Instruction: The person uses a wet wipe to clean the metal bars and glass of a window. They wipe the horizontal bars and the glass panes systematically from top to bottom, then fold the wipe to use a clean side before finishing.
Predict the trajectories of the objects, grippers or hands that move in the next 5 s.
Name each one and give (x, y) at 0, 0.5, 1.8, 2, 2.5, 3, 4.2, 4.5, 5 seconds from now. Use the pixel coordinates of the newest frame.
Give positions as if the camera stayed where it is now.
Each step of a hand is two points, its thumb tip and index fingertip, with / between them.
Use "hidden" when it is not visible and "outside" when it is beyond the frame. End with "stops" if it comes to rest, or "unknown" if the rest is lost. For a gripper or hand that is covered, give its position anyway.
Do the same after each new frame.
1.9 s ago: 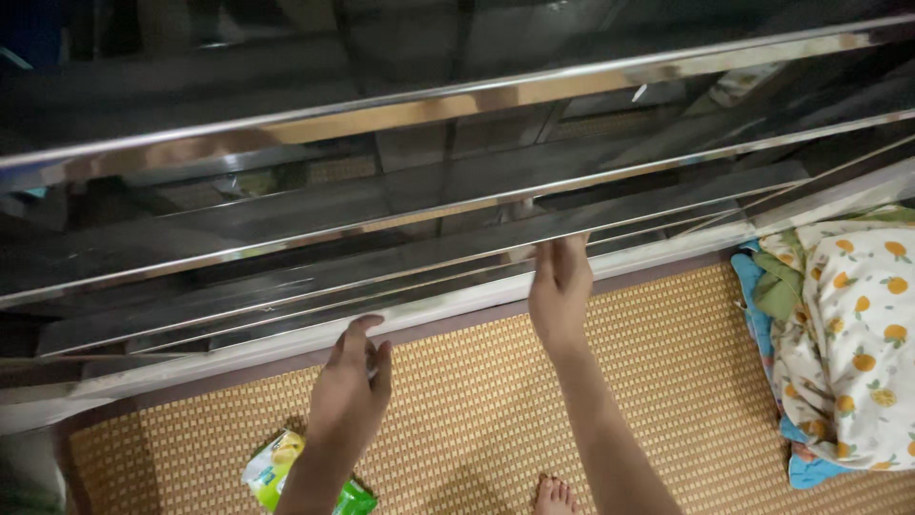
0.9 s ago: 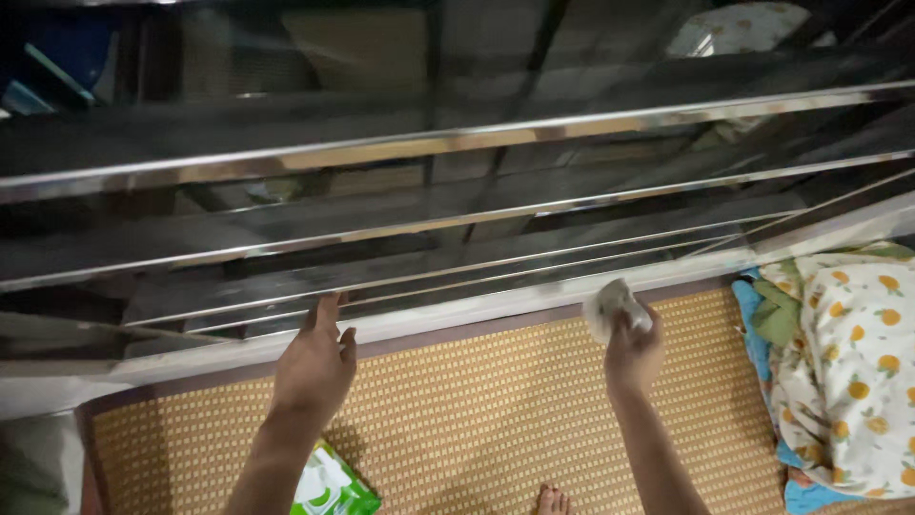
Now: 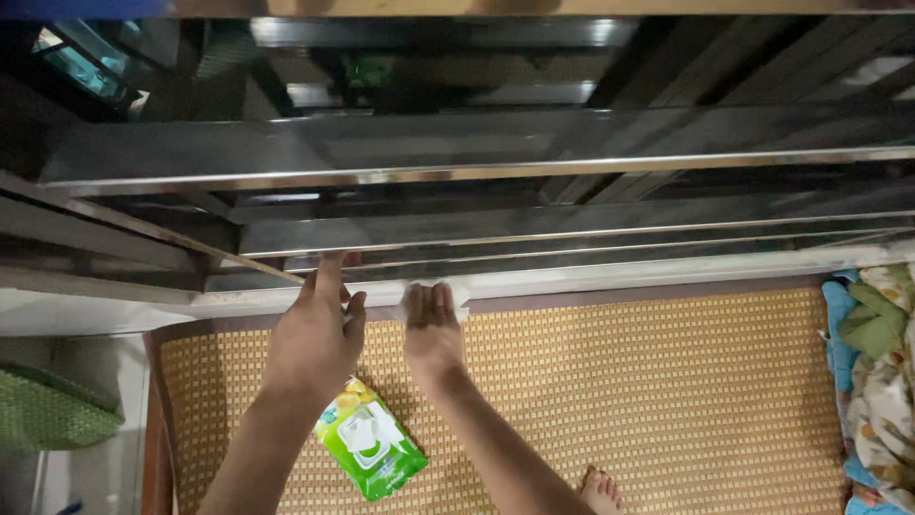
white wet wipe: (435, 299) (512, 293) (254, 303) (253, 333) (343, 367) (407, 348) (457, 280) (531, 268) (566, 271)
crumpled dirty grey wipes: hidden hidden (89, 454) (89, 454) (243, 455) (363, 434) (397, 389) (376, 338) (472, 275)
left hand: (359, 297)/(346, 252) (322, 316)/(316, 275) (200, 384)/(203, 363) (198, 382)/(202, 360) (286, 372)/(286, 334) (380, 358)/(375, 356) (408, 325)/(408, 299) (444, 280)/(446, 263) (573, 248)/(572, 216)
right hand: (425, 305)/(418, 283) (504, 291)/(504, 273) (229, 305)/(236, 284) (255, 319)/(253, 309) (356, 353)/(348, 347) (416, 339)/(424, 312) (445, 287)/(440, 283) (530, 278)/(519, 267) (552, 285)/(549, 265)

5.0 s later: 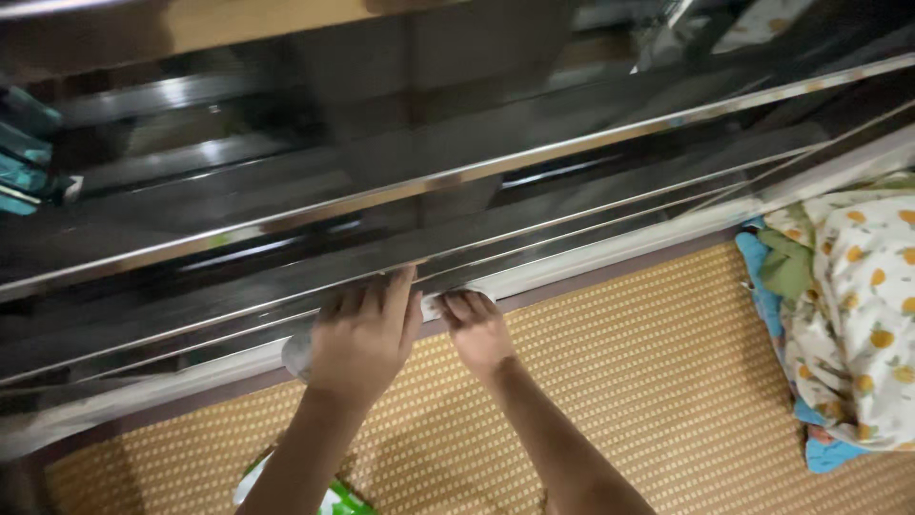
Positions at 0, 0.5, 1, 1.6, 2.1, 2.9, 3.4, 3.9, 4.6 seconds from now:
white wet wipe: (460, 300) (551, 269) (566, 278) (622, 246) (635, 243) (621, 252) (712, 223) (691, 239) (713, 221)
crumpled dirty grey wipes: (297, 355) (365, 328) (364, 345) (436, 307) (505, 266) (485, 275) (469, 276) stops
left hand: (415, 296)/(405, 262) (476, 260)/(447, 258) (474, 272)/(442, 277) (536, 271)/(530, 222) (623, 226)/(597, 202) (602, 240)/(574, 249) (589, 233)/(559, 242) (585, 235)/(555, 244) (590, 238)/(561, 248)
right hand: (450, 318)/(441, 299) (548, 279)/(531, 270) (547, 290)/(540, 276) (621, 255)/(607, 250) (640, 246)/(629, 244) (616, 271)/(609, 255) (711, 235)/(705, 224) (699, 238)/(694, 242) (703, 229)/(707, 221)

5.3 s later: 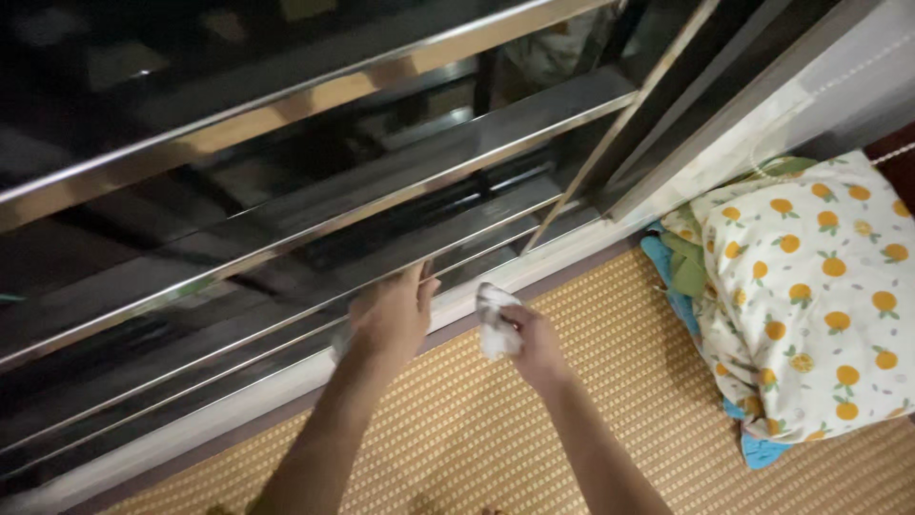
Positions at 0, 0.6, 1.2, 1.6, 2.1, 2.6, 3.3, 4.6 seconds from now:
white wet wipe: (496, 320) (496, 397) (481, 349) (582, 221) hidden hidden hidden hidden
crumpled dirty grey wipes: (343, 340) (422, 483) (429, 460) (372, 448) (364, 445) (364, 437) (329, 460) outside
left hand: (435, 277)/(422, 260) (483, 409)/(475, 411) (481, 379)/(484, 361) (406, 374)/(404, 367) (388, 364)/(388, 361) (391, 360)/(393, 360) (353, 384)/(355, 377) (201, 437)/(211, 425)
right hand: (508, 313)/(490, 311) (505, 379)/(483, 356) (510, 356)/(501, 349) (591, 234)/(590, 231) (614, 223)/(619, 222) (582, 232)/(584, 234) (514, 234)/(525, 220) (326, 325)/(337, 318)

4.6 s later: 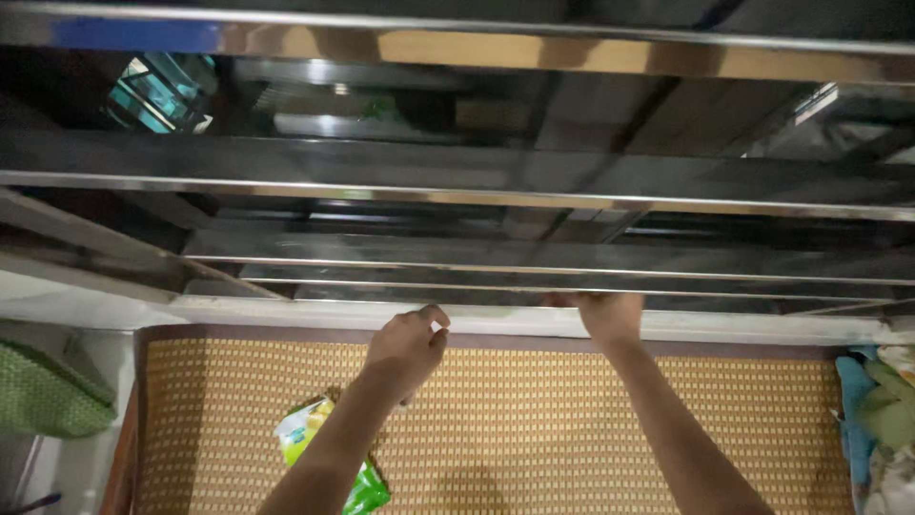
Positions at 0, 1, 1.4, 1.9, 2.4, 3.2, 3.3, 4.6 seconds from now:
white wet wipe: hidden hidden (338, 256) (328, 255) hidden hidden hidden (255, 328)
crumpled dirty grey wipes: (407, 396) (245, 391) (180, 389) (189, 375) (154, 327) (151, 342) (148, 353) (163, 459)
left hand: (441, 330)/(442, 323) (307, 339)/(310, 330) (265, 336)/(268, 307) (261, 324)/(266, 294) (231, 287)/(238, 268) (234, 312)/(243, 282) (224, 314)/(237, 274) (208, 374)/(205, 318)
right hand: (560, 285)/(564, 283) (368, 269)/(382, 255) (339, 260)/(368, 254) (369, 282)/(375, 275) (337, 274)/(350, 272) (264, 269)/(273, 255) (271, 263)/(283, 261) (275, 321)/(268, 310)

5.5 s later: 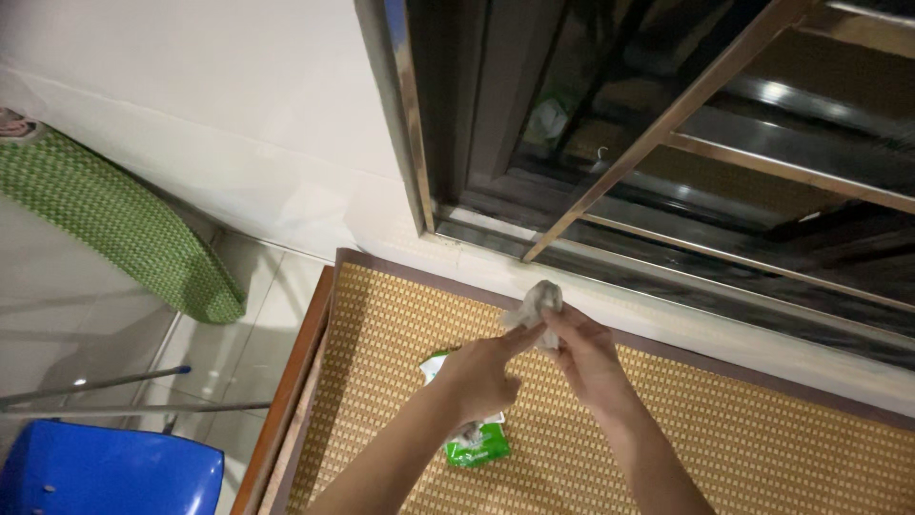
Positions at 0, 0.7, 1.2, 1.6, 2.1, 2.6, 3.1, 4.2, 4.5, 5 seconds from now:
white wet wipe: (538, 309) (613, 286) (554, 222) (526, 238) (529, 236) (488, 220) (494, 218) (522, 218) (522, 218) (539, 211)
crumpled dirty grey wipes: (469, 431) (451, 400) (444, 379) (449, 376) (430, 372) (417, 382) (409, 388) (444, 351) (465, 323) (532, 310)
left hand: (515, 385)/(543, 319) (492, 333)/(486, 311) (472, 312)/(463, 294) (472, 313)/(468, 295) (453, 305)/(449, 292) (444, 315)/(441, 302) (440, 320)/(438, 308) (468, 285)/(468, 269) (504, 269)/(509, 224) (601, 235)/(556, 218)
right hand: (549, 308)/(529, 306) (610, 287)/(623, 292) (563, 232)/(577, 230) (545, 253)/(543, 235) (518, 307)/(526, 271) (465, 252)/(465, 239) (491, 242)/(487, 236) (507, 284)/(507, 277) (588, 285)/(577, 251) (563, 256)/(562, 251)

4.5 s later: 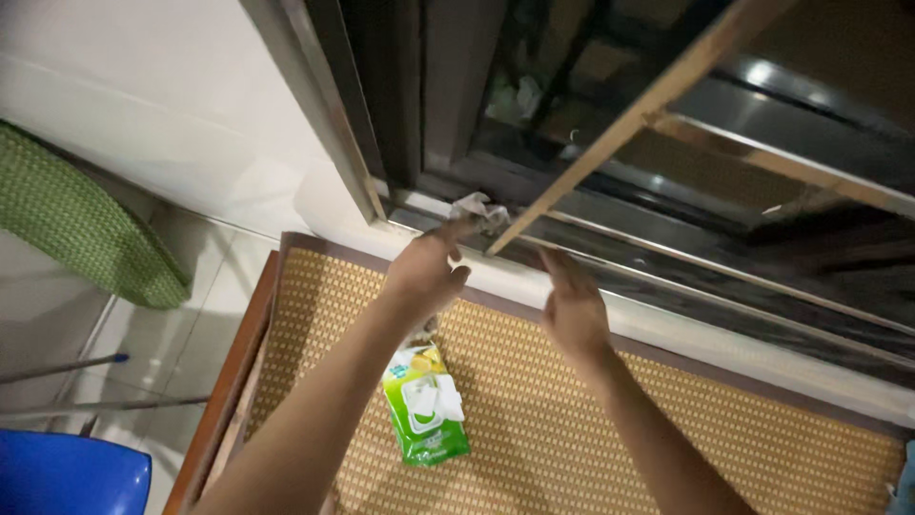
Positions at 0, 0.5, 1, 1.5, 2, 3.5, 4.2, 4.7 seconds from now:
white wet wipe: (479, 215) (499, 212) hidden hidden hidden hidden hidden hidden
crumpled dirty grey wipes: (420, 330) (490, 321) (494, 310) (501, 305) (541, 353) (488, 294) (593, 310) (642, 323)
left hand: (465, 272)/(471, 223) (567, 239)/(520, 218) (558, 226)/(521, 220) (560, 219)/(528, 214) (560, 232)/(523, 230) (609, 253)/(584, 257) (715, 295)/(709, 270) (771, 316)/(773, 273)
right hand: (556, 289)/(545, 253) (534, 255)/(534, 249) (517, 234)/(529, 225) (516, 228)/(523, 228) (518, 245)/(526, 231) (618, 290)/(616, 271) (614, 304)/(618, 298) (716, 311)/(712, 312)

